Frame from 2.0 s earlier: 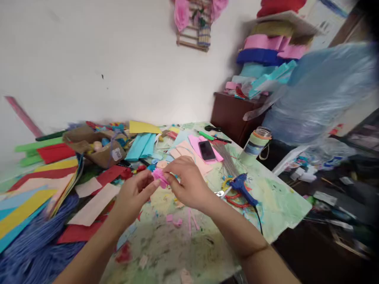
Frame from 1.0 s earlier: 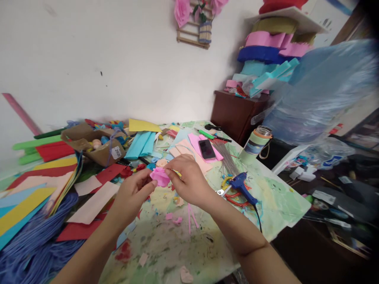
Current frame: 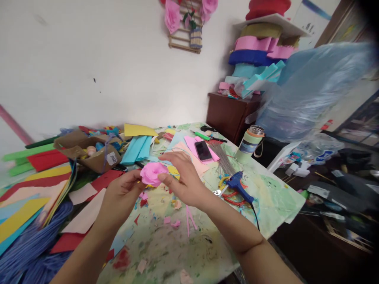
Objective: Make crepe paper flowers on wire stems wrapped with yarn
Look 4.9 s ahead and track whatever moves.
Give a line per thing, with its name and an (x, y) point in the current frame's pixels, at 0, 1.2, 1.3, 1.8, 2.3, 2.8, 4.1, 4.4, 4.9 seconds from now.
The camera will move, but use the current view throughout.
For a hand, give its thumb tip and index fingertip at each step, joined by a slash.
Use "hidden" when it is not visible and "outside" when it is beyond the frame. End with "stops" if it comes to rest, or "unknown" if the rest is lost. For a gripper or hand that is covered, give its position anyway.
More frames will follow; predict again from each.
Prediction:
pink crepe paper flower on wire stem: (153, 174) (140, 163) (145, 166) (158, 169) (125, 156) (119, 154) (83, 178) (16, 155) (138, 169)
left hand: (151, 181)/(151, 175) (145, 174)/(141, 172) (149, 176)/(144, 174) (159, 184)/(156, 179) (129, 171)/(129, 168) (123, 169)/(122, 167) (106, 179)/(95, 185) (57, 162)/(44, 164) (143, 177)/(139, 170)
right hand: (158, 174)/(157, 160) (144, 185)/(149, 177) (142, 187)/(148, 175) (149, 181)/(154, 174) (134, 199)/(138, 189) (132, 203)/(137, 205) (199, 139)/(201, 148) (216, 134)/(218, 137) (137, 198)/(132, 195)

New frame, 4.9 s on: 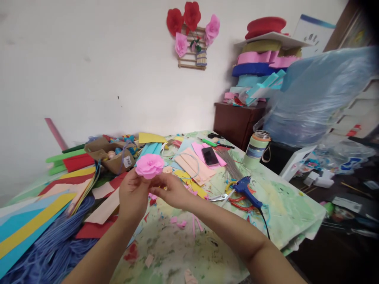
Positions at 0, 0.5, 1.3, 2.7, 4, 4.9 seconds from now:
pink crepe paper flower on wire stem: (149, 166) (157, 176) (155, 159) (130, 153) (165, 170) (161, 169)
left hand: (154, 172)/(151, 166) (159, 183)/(153, 174) (156, 169)/(155, 166) (135, 160)/(129, 163) (162, 182)/(164, 177) (163, 176)/(163, 170)
right hand: (148, 191)/(144, 188) (159, 184)/(155, 188) (143, 199)/(145, 202) (134, 224)/(140, 225) (165, 167)/(167, 158) (163, 175)/(170, 152)

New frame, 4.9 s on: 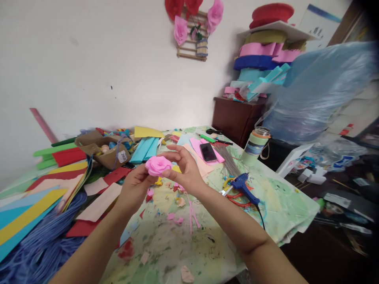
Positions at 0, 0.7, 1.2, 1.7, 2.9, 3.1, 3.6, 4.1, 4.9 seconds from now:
left hand: (159, 173)/(160, 166) (159, 173)/(159, 171) (159, 171)/(158, 174) (160, 172)/(158, 173) (161, 173)/(160, 173) (161, 174)/(161, 173) (160, 173)/(159, 173) (154, 170)/(153, 170) (158, 171)/(154, 171)
right hand: (159, 173)/(167, 148) (162, 169)/(168, 149) (163, 163)/(168, 151) (158, 169)/(164, 155) (164, 163)/(163, 161) (164, 163)/(161, 161) (165, 164)/(158, 162) (159, 184)/(146, 182) (160, 181)/(153, 172)

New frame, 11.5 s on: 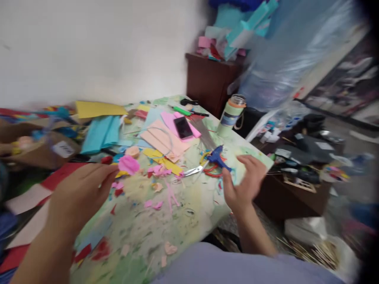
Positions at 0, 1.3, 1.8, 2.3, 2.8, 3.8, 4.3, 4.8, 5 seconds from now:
pink crepe paper flower on wire stem: (129, 165) (142, 166) (147, 167) (148, 169) (147, 171) (148, 170) (147, 169) (118, 157) (103, 155)
blue hot glue gun: (216, 157) (177, 186) (168, 191) (170, 185) (172, 184) (171, 184) (170, 185) (207, 159) (214, 155)
left hand: (117, 174)/(119, 171) (127, 173)/(135, 162) (133, 174)/(140, 165) (130, 177)/(143, 167) (130, 180)/(144, 172) (132, 178)/(141, 172) (132, 176)/(137, 173) (109, 167)/(108, 164) (94, 165)/(94, 163)
right hand: (223, 166)/(233, 151) (174, 204)/(178, 196) (163, 208)/(169, 200) (163, 198)/(174, 195) (164, 197)/(180, 196) (161, 198)/(178, 198) (164, 196)/(180, 198) (204, 167)/(208, 168) (217, 163)/(220, 161)

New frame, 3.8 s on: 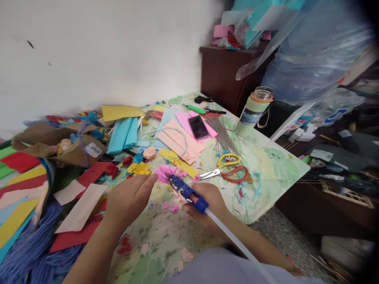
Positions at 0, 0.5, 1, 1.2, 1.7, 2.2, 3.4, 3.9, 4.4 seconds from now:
pink crepe paper flower on wire stem: (163, 174) (163, 173) (136, 160) (121, 159) (109, 182) (117, 180) (128, 175) (129, 180) (132, 182)
blue hot glue gun: (187, 192) (186, 193) (225, 164) (233, 157) (233, 165) stops
left hand: (148, 181)/(157, 176) (149, 180)/(153, 177) (127, 171)/(127, 168) (114, 170)/(114, 166) (108, 201)/(114, 183) (121, 190)/(121, 178) (116, 185)/(121, 181) (110, 190)/(117, 185) (116, 192)/(123, 188)
right hand: (177, 207)/(195, 206) (180, 205)/(196, 207) (222, 172)/(227, 173) (237, 167)/(239, 164) (136, 220)/(138, 172) (97, 210)/(103, 172) (117, 196)/(120, 163) (122, 199)/(123, 171) (115, 205)/(113, 179)

